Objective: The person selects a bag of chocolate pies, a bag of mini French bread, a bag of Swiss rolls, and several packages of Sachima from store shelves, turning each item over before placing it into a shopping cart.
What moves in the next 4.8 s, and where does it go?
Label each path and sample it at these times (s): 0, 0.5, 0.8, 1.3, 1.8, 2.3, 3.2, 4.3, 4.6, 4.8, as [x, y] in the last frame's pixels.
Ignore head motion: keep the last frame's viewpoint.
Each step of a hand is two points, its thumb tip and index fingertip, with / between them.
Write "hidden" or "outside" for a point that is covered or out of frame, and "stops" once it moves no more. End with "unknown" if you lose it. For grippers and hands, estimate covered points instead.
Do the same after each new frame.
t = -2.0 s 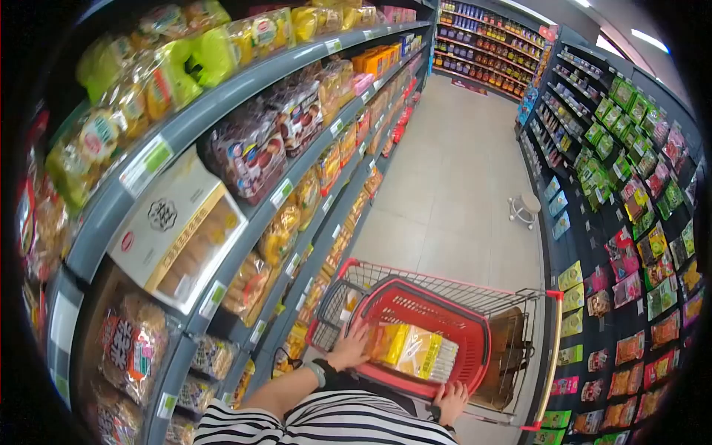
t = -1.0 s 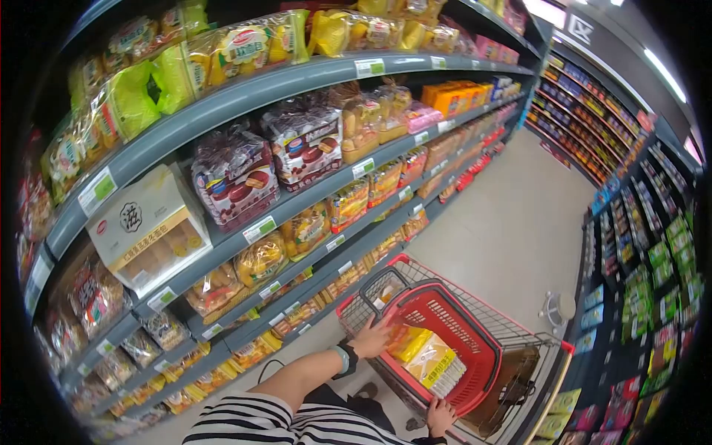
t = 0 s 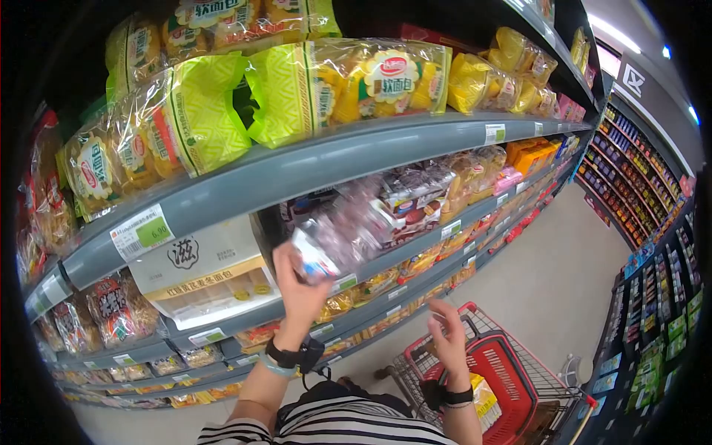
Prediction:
maroon and white bag of chocolate pies: [337, 237] [392, 294] [431, 326] [482, 343] [499, 360] [491, 348] [502, 360] [520, 369] [532, 354] [526, 361]
left hand: [329, 271]/[297, 242] [357, 323]/[348, 289] [396, 312]/[397, 289] [465, 343]/[463, 321] [482, 359]/[469, 339] [451, 346]/[467, 328] [470, 337]/[484, 337] [515, 394]/[510, 363] [500, 355]/[497, 339] [463, 331]/[480, 329]
right hand: [432, 319]/[435, 303] [410, 338]/[428, 294] [469, 335]/[474, 317] [513, 357]/[515, 341] [528, 370]/[529, 348] [542, 384]/[553, 369] [545, 371]/[521, 359] [528, 373]/[533, 354] [539, 378]/[554, 360] [540, 411]/[544, 386]

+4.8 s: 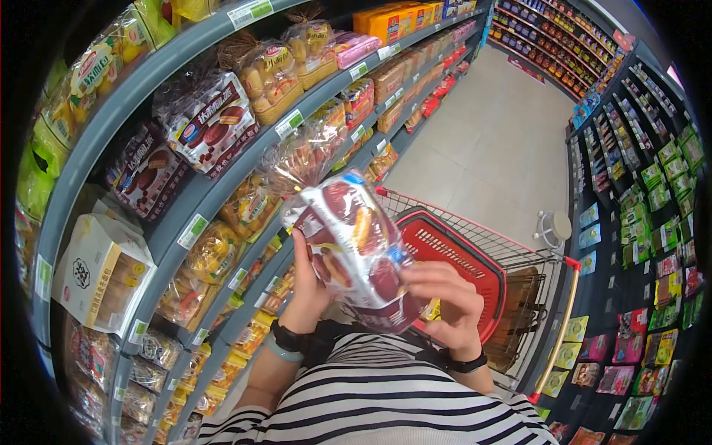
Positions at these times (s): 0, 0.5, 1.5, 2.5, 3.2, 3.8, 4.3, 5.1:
maroon and white bag of chocolate pies: [354, 251] [354, 257] [422, 258] [420, 270] [420, 270] [420, 270] [420, 270] hidden
maroon and white bag of chocolate pies: [147, 172] [147, 172] [147, 172] [144, 176] [149, 188] [193, 248] [321, 265] [361, 248]
left hand: [294, 230]/[332, 219] [296, 229]/[332, 217] [391, 265]/[399, 253] [144, 198]/[122, 206] [145, 191]/[126, 204] [151, 285]/[154, 269] [256, 265]/[284, 257] [319, 286]/[316, 244]
right hand: [420, 327]/[413, 284] [428, 332]/[410, 302] [451, 267]/[464, 249] [229, 224]/[221, 206] [214, 227]/[207, 212] [250, 233]/[245, 204] [394, 258]/[354, 209] [432, 300]/[428, 235]

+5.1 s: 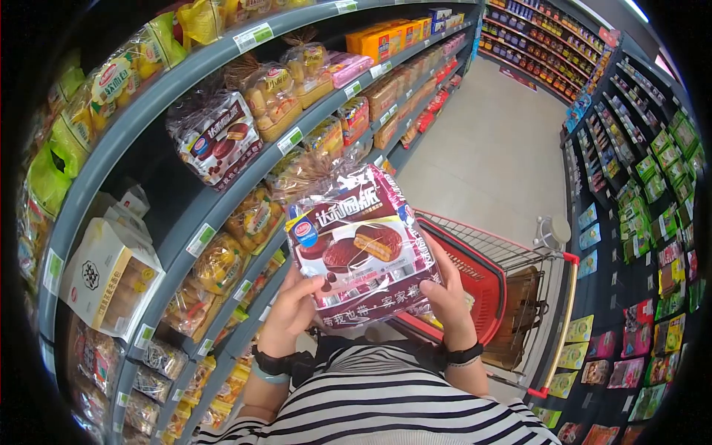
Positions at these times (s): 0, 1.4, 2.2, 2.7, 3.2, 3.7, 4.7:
maroon and white bag of chocolate pies: [358, 247] [394, 261] [432, 259] [432, 258] [429, 257] [434, 283] [464, 282]
left hand: [321, 280]/[317, 245] [340, 289]/[340, 250] [407, 304]/[415, 268] [416, 303]/[407, 276] [399, 280]/[397, 272] [375, 268]/[374, 246] [212, 175]/[180, 164]
right hand: [423, 285]/[419, 231] [444, 234]/[416, 234] [421, 261]/[402, 253] [407, 252]/[397, 248] [421, 254]/[406, 255] [466, 284]/[465, 279] [248, 121]/[257, 108]

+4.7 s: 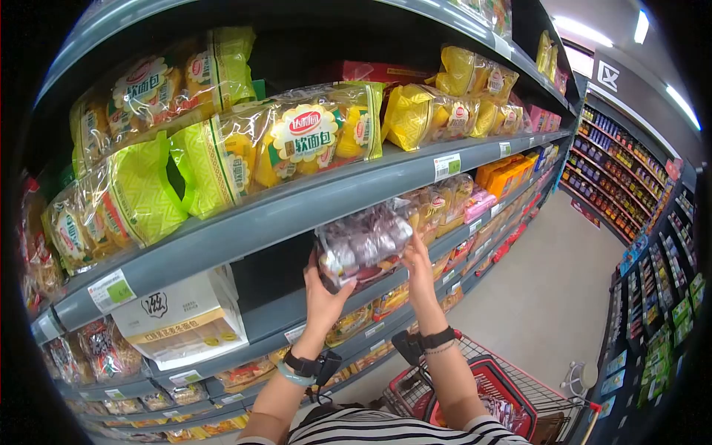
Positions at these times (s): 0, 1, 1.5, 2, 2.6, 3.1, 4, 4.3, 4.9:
maroon and white bag of chocolate pies: [365, 245] [447, 354] [475, 379] [481, 387] [494, 385] [455, 379] [495, 390] [503, 411] [483, 421]
left hand: [352, 282]/[316, 252] [417, 359]/[409, 338] [440, 372]/[449, 366] [455, 381]/[453, 368] [470, 390]/[451, 359] [403, 373]/[425, 363] [467, 381]/[480, 384] [495, 408]/[495, 402] [453, 369]/[454, 366]
right hand: [409, 248]/[412, 231] [482, 384]/[492, 354] [522, 408]/[515, 377] [509, 413]/[511, 384] [512, 400]/[519, 377] [525, 403]/[530, 378] [522, 405]/[535, 383] [516, 428]/[530, 412] [490, 415]/[500, 406]

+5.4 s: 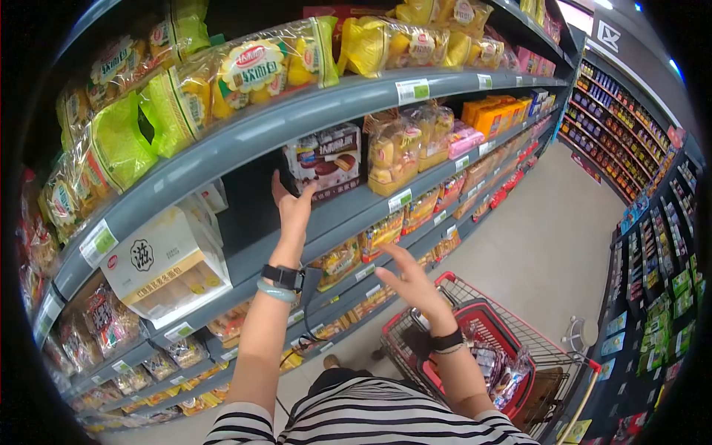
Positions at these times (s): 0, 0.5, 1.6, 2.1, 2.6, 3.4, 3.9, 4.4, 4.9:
maroon and white bag of chocolate pies: [325, 162] [320, 175] [427, 306] [465, 355] [484, 340] [477, 322] [480, 333] [477, 335] [486, 345]
left hand: [312, 183]/[274, 170] [315, 169]/[293, 151] [412, 312]/[399, 278] [452, 384]/[442, 314] [479, 358]/[475, 320] [456, 332]/[452, 310] [469, 345]/[456, 302] [470, 346]/[457, 308] [471, 357]/[470, 324]
right hand: [379, 272]/[383, 247] [327, 251]/[333, 226] [459, 325]/[469, 298] [482, 384]/[499, 342] [492, 358]/[501, 321] [524, 331]/[503, 319] [511, 346]/[515, 321] [512, 348]/[511, 324] [518, 342]/[503, 329]

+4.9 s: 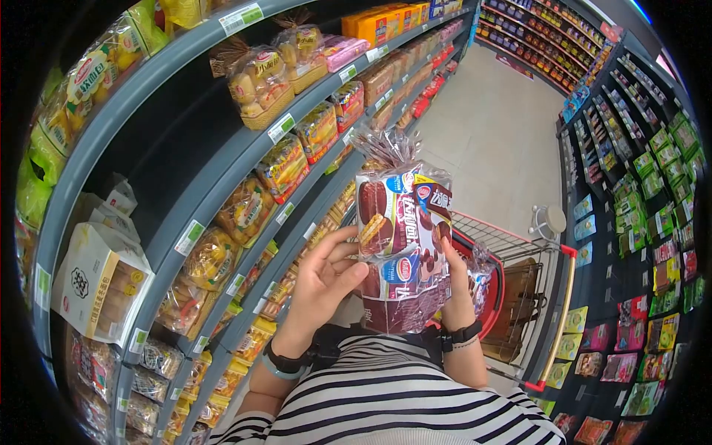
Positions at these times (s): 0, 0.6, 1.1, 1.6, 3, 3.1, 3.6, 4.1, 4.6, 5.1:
maroon and white bag of chocolate pies: [404, 249] [380, 244] [381, 238] [385, 255] [401, 268] [404, 269] [402, 276] [398, 293] [392, 296] [386, 286]
left hand: [365, 268]/[357, 227] [314, 228]/[324, 203] [320, 244]/[323, 211] [356, 292]/[333, 224] [377, 302]/[368, 246] [378, 302]/[370, 247] [376, 304]/[367, 254] [359, 309]/[357, 287] [351, 311]/[351, 286] [348, 302]/[348, 272]
right hand: [443, 237]/[422, 226] [443, 234]/[417, 227] [434, 262]/[438, 213] [419, 296]/[429, 230] [422, 247]/[408, 234] [422, 247]/[407, 237] [426, 248]/[413, 234] [414, 257]/[405, 235] [404, 258]/[394, 237] [399, 253]/[390, 233]

